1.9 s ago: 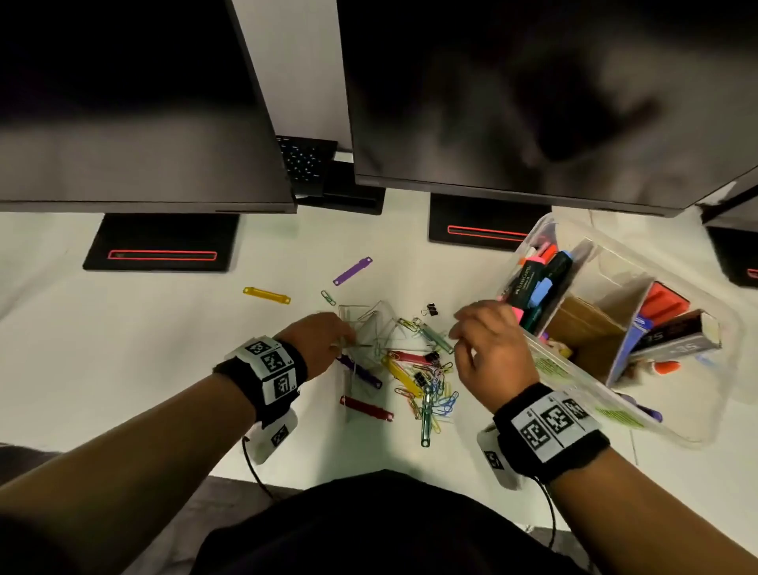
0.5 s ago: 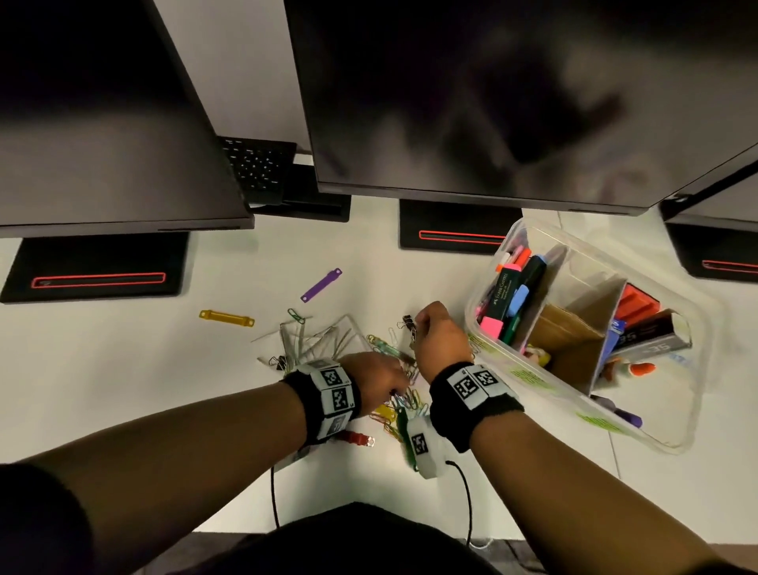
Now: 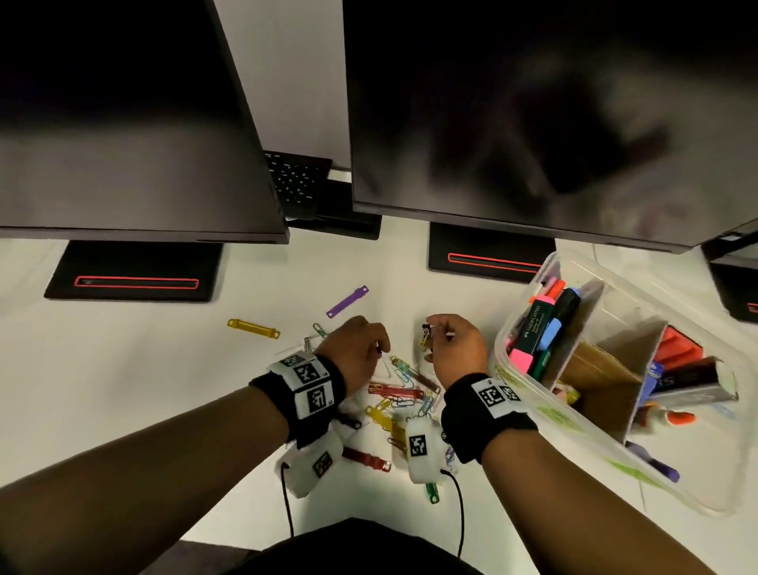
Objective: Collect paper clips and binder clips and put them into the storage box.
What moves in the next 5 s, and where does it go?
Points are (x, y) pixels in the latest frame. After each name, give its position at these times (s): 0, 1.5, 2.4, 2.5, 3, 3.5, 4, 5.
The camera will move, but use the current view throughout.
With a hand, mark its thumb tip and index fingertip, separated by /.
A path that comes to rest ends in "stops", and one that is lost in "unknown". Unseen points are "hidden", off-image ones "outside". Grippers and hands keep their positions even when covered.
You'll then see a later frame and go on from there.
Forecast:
black binder clip: (426, 332) (432, 344) (432, 344) (432, 343) (437, 352) (443, 361) (463, 373) hidden
black binder clip: (378, 347) (371, 357) (303, 378) (303, 378) (305, 375) (340, 365) (385, 352) hidden
left hand: (369, 340)/(386, 347) (368, 340)/(380, 331) (291, 352)/(296, 351) (302, 368)/(299, 360) (307, 381)/(310, 365) (310, 369)/(308, 359) (389, 327)/(401, 341) (653, 292)/(661, 305)
right hand: (439, 326)/(424, 321) (454, 334)/(440, 322) (450, 342)/(448, 331) (429, 342)/(436, 330) (428, 358)/(422, 357) (431, 357)/(429, 356) (435, 367)/(448, 381) (648, 306)/(639, 294)

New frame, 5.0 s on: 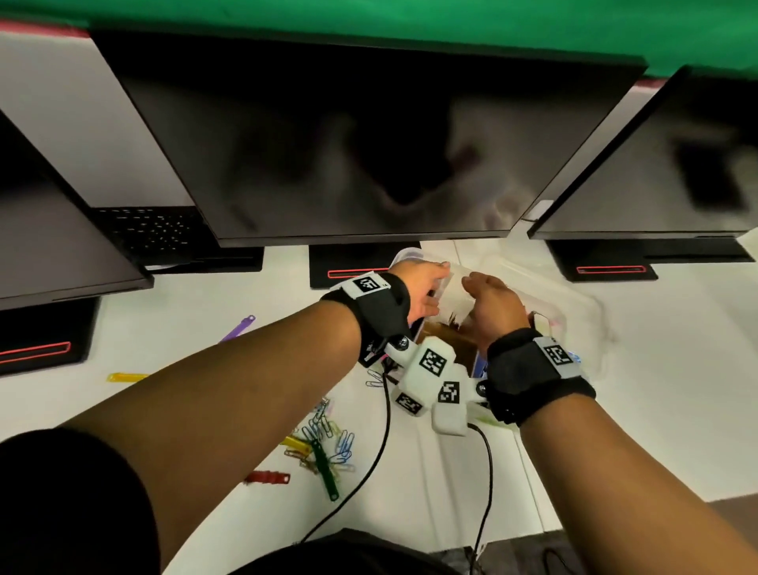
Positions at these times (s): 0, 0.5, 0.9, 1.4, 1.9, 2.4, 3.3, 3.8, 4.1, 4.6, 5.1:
yellow paper fastener: (129, 377) (141, 375) (151, 374) (163, 373) (210, 377) (227, 371) (220, 336) (257, 346) (244, 357) (244, 342) (389, 261)
yellow paper fastener: (296, 445) (296, 445) (296, 445) (283, 403) (282, 405) (280, 407) (289, 351) (307, 369) (309, 403) (325, 361) (450, 281)
green paper fastener: (324, 469) (324, 469) (317, 474) (290, 398) (291, 405) (291, 390) (291, 359) (318, 368) (318, 384) (325, 363) (464, 283)
red paper fastener: (288, 405) (288, 405) (288, 405) (278, 389) (285, 387) (279, 386) (276, 354) (312, 376) (311, 385) (303, 383) (303, 383)
shiny green metal fastener strip: (303, 385) (303, 385) (303, 385) hidden hidden hidden (257, 348) (262, 347) (265, 347) (270, 346) (404, 272)
left hand: (452, 268)/(456, 276) (258, 333)/(265, 331) (146, 396)/(157, 378) (152, 398)/(148, 367) (208, 376)/(195, 365) (218, 378)/(216, 368) (208, 355)/(218, 362) (243, 362)/(255, 364) (235, 375)/(242, 371) (230, 355)/(238, 362) (368, 276)/(381, 284)
right hand: (461, 280)/(461, 273) (306, 347)/(299, 354) (306, 469)/(329, 438) (298, 399)/(307, 393) (297, 415)/(314, 405) (306, 371)/(300, 361) (289, 369)/(288, 375) (310, 389)/(313, 378) (311, 411)/(319, 383) (335, 382)/(319, 380) (450, 300)/(443, 302)

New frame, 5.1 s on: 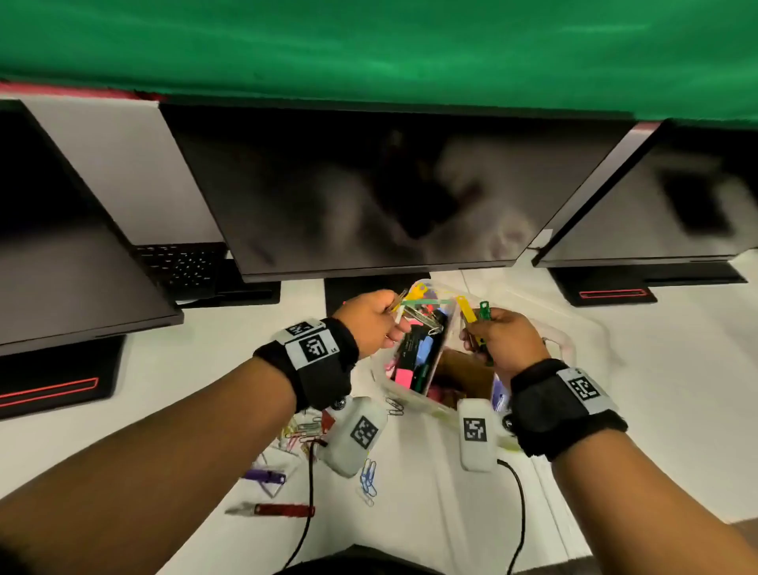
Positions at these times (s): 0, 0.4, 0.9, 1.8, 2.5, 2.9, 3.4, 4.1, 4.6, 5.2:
yellow paper fastener: (413, 295) (448, 295) (390, 299) (260, 336) (302, 357) (299, 358) (277, 340) (287, 349) (249, 333) (274, 352)
green paper fastener: (484, 314) (486, 344) hidden hidden hidden hidden hidden hidden hidden hidden
shiny green metal fastener strip: (423, 303) (462, 302) (404, 310) (284, 356) (315, 376) (315, 378) (302, 357) (309, 351) (292, 350) (297, 371)
left hand: (392, 309)/(407, 317) (430, 311)/(439, 303) (371, 314)/(388, 314) (258, 354)/(265, 353) (303, 365)/(300, 367) (302, 363)/(292, 371) (289, 351)/(293, 360) (298, 356)/(285, 368) (269, 342)/(276, 336) (288, 358)/(291, 366)
right hand: (469, 329)/(464, 332) (474, 323)/(472, 328) (422, 333)/(414, 324) (313, 365)/(303, 358) (333, 380)/(330, 372) (340, 377)/(332, 372) (320, 369)/(318, 370) (324, 359)/(321, 362) (304, 380)/(307, 373) (293, 397)/(298, 393)

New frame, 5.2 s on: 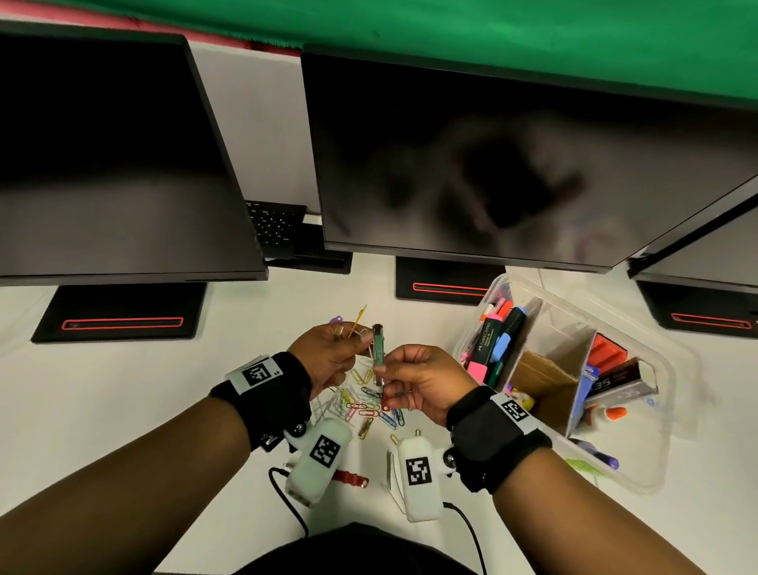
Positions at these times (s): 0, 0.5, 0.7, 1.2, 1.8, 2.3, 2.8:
yellow paper fastener: (355, 324) (365, 336) (358, 330) (360, 329) (366, 319) (395, 288) (576, 299)
shiny green metal fastener strip: (378, 347) (385, 338) (383, 335) (394, 340) (387, 350) (475, 334) hidden
left hand: (368, 332)/(372, 341) (386, 358)/(373, 344) (371, 349)/(363, 355) (371, 344)/(374, 347) (374, 328)/(375, 341) (399, 308)/(400, 318) (569, 323)/(579, 331)
right hand: (371, 371)/(377, 369) (380, 354)/(380, 357) (377, 352)/(380, 355) (377, 362)/(384, 372) (389, 375)/(401, 390) (465, 354)/(466, 366) (576, 358)/(583, 366)

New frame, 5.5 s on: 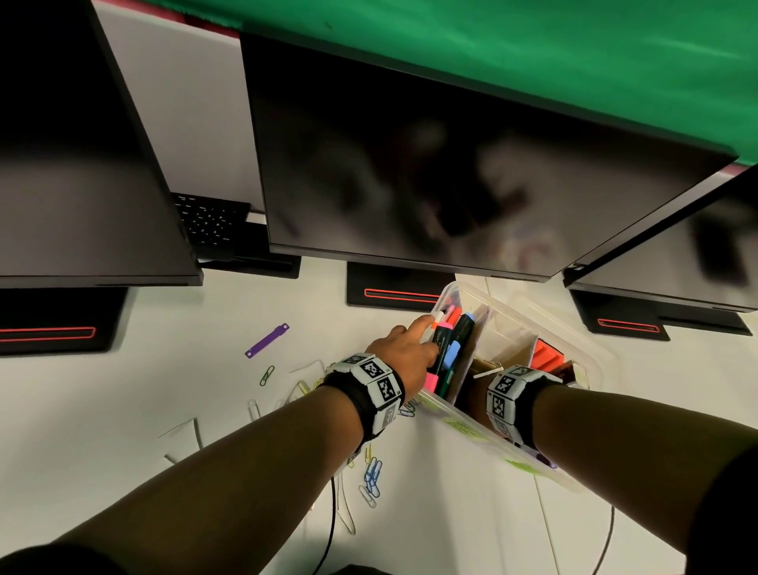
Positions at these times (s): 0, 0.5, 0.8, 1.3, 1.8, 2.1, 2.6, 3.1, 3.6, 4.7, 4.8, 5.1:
purple paper fastener: (267, 340) (267, 340) (267, 340) (267, 340) (267, 340) (267, 340) (267, 340) (267, 340) (267, 340) (270, 353) (264, 361) (239, 352)
dark violet paper fastener: (263, 463) (263, 463) (263, 463) (263, 463) (263, 463) (263, 463) (263, 463) (253, 464) (255, 396) (265, 360) (258, 360) (229, 357)
red paper fastener: (342, 406) (342, 406) (342, 406) (342, 406) (342, 406) (342, 406) (342, 406) (342, 394) (331, 391) (327, 352) (326, 350) hidden

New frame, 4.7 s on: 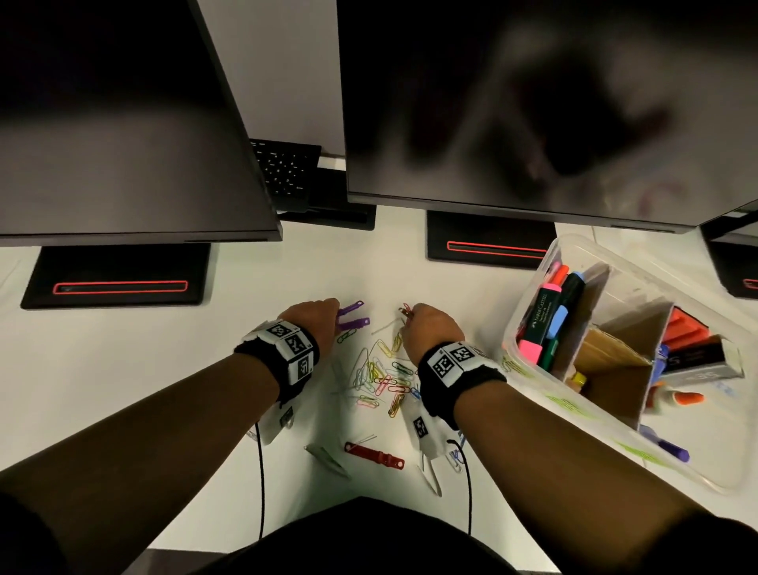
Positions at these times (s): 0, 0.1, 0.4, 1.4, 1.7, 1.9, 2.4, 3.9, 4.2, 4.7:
purple paper fastener: (348, 309) (343, 318) (318, 309) (339, 441) (353, 404) (385, 352) (628, 283) (613, 323) stops
dark violet paper fastener: (352, 324) (345, 323) (320, 314) (338, 448) (355, 417) (385, 362) hidden hidden hidden hidden
red paper fastener: (407, 312) (407, 310) hidden hidden hidden hidden (739, 292) hidden hidden hidden
white bent fastener prong: (429, 473) (429, 473) (429, 473) (419, 435) (416, 424) (454, 382) (667, 328) hidden hidden hidden
left hand: (342, 321)/(331, 319) (339, 322)/(324, 326) (312, 323)/(302, 328) (335, 452)/(335, 437) (352, 416)/(345, 403) (387, 365)/(377, 369) (646, 313)/(661, 331) (527, 311)/(534, 306) (377, 337)/(388, 329) (275, 423)/(302, 381)
right hand: (411, 319)/(412, 320) (410, 315)/(412, 318) (416, 321)/(421, 330) (412, 458)/(429, 435) (414, 430)/(429, 437) (432, 386)/(462, 409) (682, 284)/(661, 287) (635, 338)/(647, 316) (453, 373)/(451, 355) (366, 464)/(369, 429)

